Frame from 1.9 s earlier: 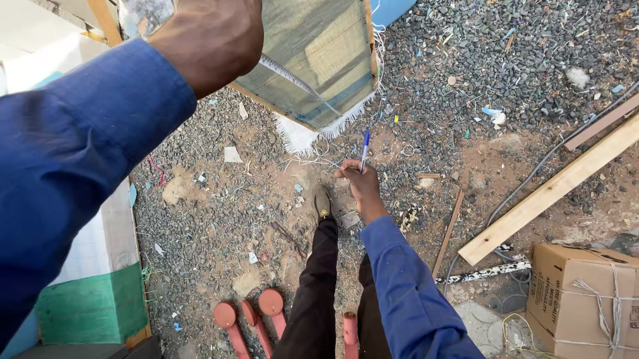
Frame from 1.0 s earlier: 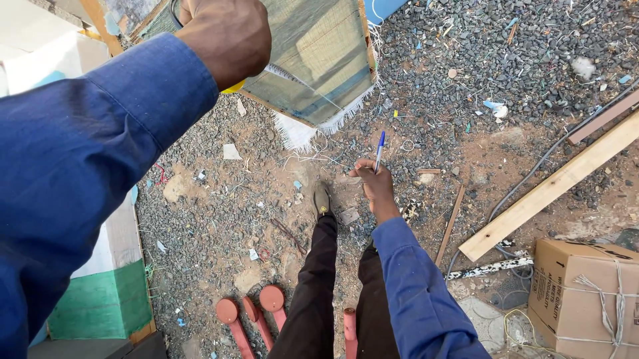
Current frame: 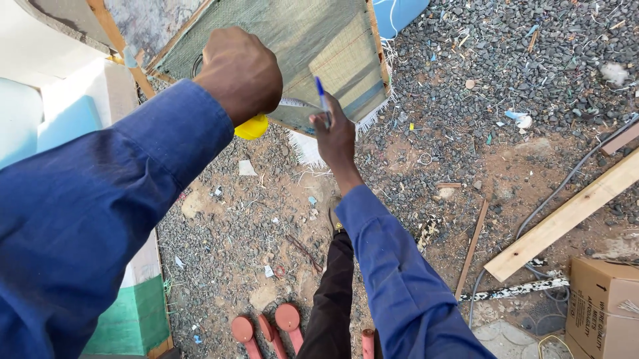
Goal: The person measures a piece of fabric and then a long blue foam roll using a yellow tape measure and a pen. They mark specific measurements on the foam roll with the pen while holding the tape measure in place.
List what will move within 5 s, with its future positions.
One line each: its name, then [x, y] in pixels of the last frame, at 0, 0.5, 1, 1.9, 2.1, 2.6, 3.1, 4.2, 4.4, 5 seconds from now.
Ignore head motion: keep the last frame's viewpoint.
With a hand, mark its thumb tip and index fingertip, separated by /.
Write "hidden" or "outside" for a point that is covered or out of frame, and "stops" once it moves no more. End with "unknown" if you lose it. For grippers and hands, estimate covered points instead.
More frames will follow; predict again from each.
yellow tape measure: [251, 126] [245, 138] [247, 148] [239, 138] [212, 115] [171, 50] [176, 37] [140, 30] [98, 35] [46, 227]
ballpoint pen with blue cap: [323, 101] [296, 98] [293, 105] [292, 99] [292, 92] [285, 74] [284, 70] [288, 71] [324, 85] [592, 196]
left hand: [262, 84]/[244, 87] [264, 106]/[241, 93] [266, 109]/[252, 105] [252, 96]/[243, 100] [220, 77]/[220, 78] [167, 2]/[172, 11] outside outside/[164, 12] [143, 25]/[137, 27] [64, 192]/[82, 208]
right hand: [312, 116]/[324, 93] [299, 112]/[300, 92] [300, 118]/[295, 112] [303, 111]/[296, 112] [301, 106]/[293, 102] [291, 85]/[286, 84] [288, 80]/[283, 77] [285, 86]/[287, 92] [312, 108]/[321, 123] [542, 264]/[633, 326]

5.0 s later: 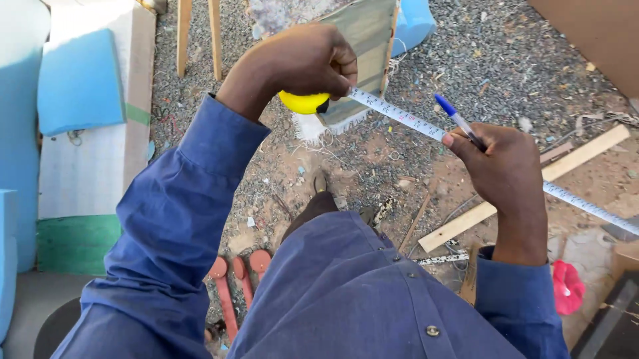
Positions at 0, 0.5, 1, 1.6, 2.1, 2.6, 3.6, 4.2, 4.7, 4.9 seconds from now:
yellow tape measure: [305, 101] [358, 154] [456, 226] outside outside outside outside outside outside outside
ballpoint pen with blue cap: [459, 122] [406, 142] [509, 248] outside outside outside outside outside outside outside
left hand: [336, 89]/[341, 94] [393, 154]/[390, 149] [482, 246]/[479, 242] outside outside outside outside outside outside outside
right hand: [446, 138]/[463, 157] [417, 163]/[415, 163] [504, 266]/[495, 265] outside outside outside outside outside outside outside

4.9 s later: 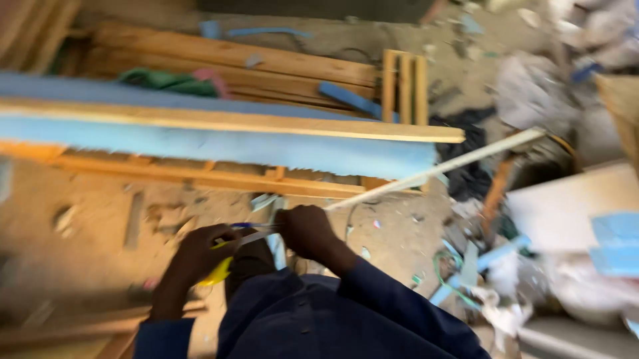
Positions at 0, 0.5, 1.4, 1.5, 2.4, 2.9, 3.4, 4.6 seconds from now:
yellow tape measure: [217, 270] [179, 160] [174, 116] [170, 111] [189, 115] [277, 159] [264, 153] [252, 140]
ballpoint pen with blue cap: [256, 225] [232, 148] [310, 142] [339, 142] [432, 117] [410, 138] [432, 149] [375, 130]
left hand: [242, 243]/[240, 236] [201, 147]/[201, 153] [199, 114]/[192, 118] [196, 114]/[187, 116] [212, 128]/[205, 132] [300, 151]/[296, 159] [288, 146]/[286, 153] [265, 132]/[265, 132]
right hand: [279, 225]/[281, 223] [238, 154]/[245, 144] [304, 133]/[290, 144] [323, 133]/[320, 138] [417, 115]/[414, 120] [405, 128]/[396, 138] [416, 142]/[426, 150] [363, 131]/[357, 140]

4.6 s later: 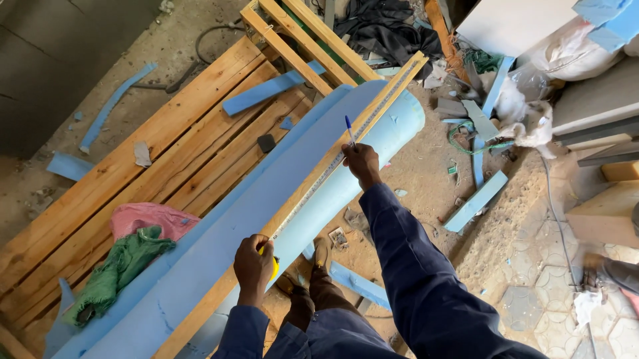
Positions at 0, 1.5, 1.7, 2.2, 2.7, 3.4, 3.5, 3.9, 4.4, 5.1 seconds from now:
yellow tape measure: [271, 265] [279, 258] [280, 259] [279, 259] [279, 259] [278, 259] [279, 260] [280, 253] [279, 251] [227, 290]
ballpoint pen with blue cap: [350, 133] [339, 151] [334, 156] [329, 161] [328, 161] [327, 161] [327, 160] [329, 154] [329, 153] [271, 251]
left hand: [269, 244]/[268, 243] [278, 241]/[276, 241] [278, 242]/[276, 241] [275, 242]/[274, 240] [276, 241]/[275, 240] [275, 241]/[274, 240] [275, 241]/[273, 240] [277, 233]/[277, 232] [275, 231]/[274, 230] [233, 288]/[230, 288]
right hand: [342, 145]/[343, 156] [332, 165]/[333, 176] [328, 170]/[328, 180] [323, 173]/[322, 184] [323, 174]/[322, 184] [321, 173]/[322, 185] [322, 173]/[322, 185] [325, 166]/[323, 177] [323, 171]/[327, 180] [252, 256]/[257, 268]

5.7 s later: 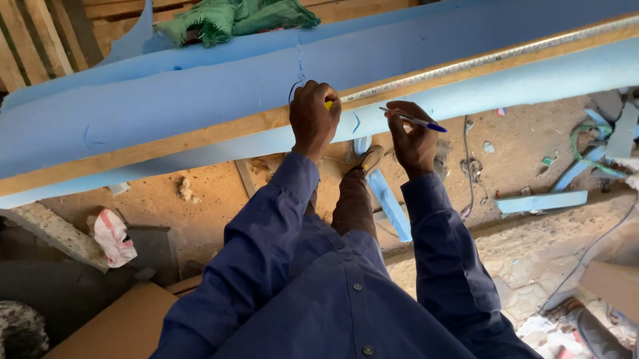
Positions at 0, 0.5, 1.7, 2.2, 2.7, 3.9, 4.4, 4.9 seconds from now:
yellow tape measure: [329, 105] [330, 104] [346, 105] stops
ballpoint pen with blue cap: [413, 120] [416, 101] [417, 102] [418, 101] [419, 103] [417, 104] [419, 97] [452, 110]
left hand: [336, 105]/[334, 103] [336, 104]/[334, 102] [352, 99]/[351, 102] [351, 98]/[351, 101] [351, 99]/[350, 102] [350, 98]/[349, 101] [350, 96]/[350, 99] [352, 95]/[354, 96]
right hand: [389, 111]/[388, 107] [386, 96]/[387, 95] [385, 97]/[383, 96] [385, 97]/[383, 97] [385, 98]/[383, 97] [385, 98]/[383, 97] [385, 94]/[384, 95] [434, 97]/[433, 76]

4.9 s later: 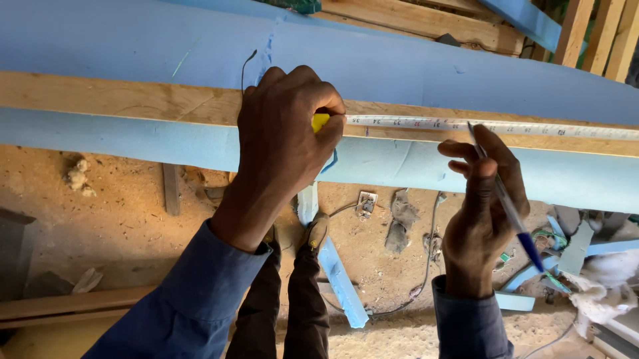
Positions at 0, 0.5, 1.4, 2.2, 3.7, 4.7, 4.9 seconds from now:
yellow tape measure: [319, 123] [311, 125] [298, 149] [323, 141] [344, 93] stops
ballpoint pen with blue cap: [505, 198] [520, 195] [573, 160] [593, 154] [445, 126] [449, 122] [454, 120]
left hand: [335, 115]/[338, 118] [326, 101]/[335, 109] [332, 117]/[331, 121] [355, 111]/[357, 117] [350, 92]/[353, 99] [354, 88]/[355, 95] [353, 90]/[354, 94]
right hand: [486, 165]/[476, 128] [516, 157]/[515, 130] [554, 135]/[556, 124] [577, 131]/[579, 118] [389, 105]/[388, 100] stops

